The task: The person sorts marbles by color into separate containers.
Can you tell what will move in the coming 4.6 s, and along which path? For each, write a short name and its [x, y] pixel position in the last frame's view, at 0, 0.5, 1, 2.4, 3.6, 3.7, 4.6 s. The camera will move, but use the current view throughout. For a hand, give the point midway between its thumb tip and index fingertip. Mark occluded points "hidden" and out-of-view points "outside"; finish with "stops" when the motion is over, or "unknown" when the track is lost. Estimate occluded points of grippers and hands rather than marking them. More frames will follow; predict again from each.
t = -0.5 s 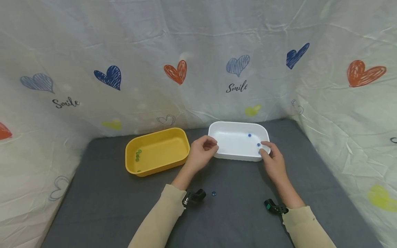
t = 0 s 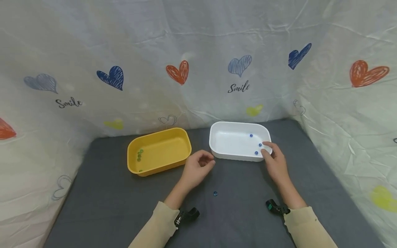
left hand: [213, 161] [218, 183] [220, 193] [218, 189] [225, 154] [225, 152] [225, 150]

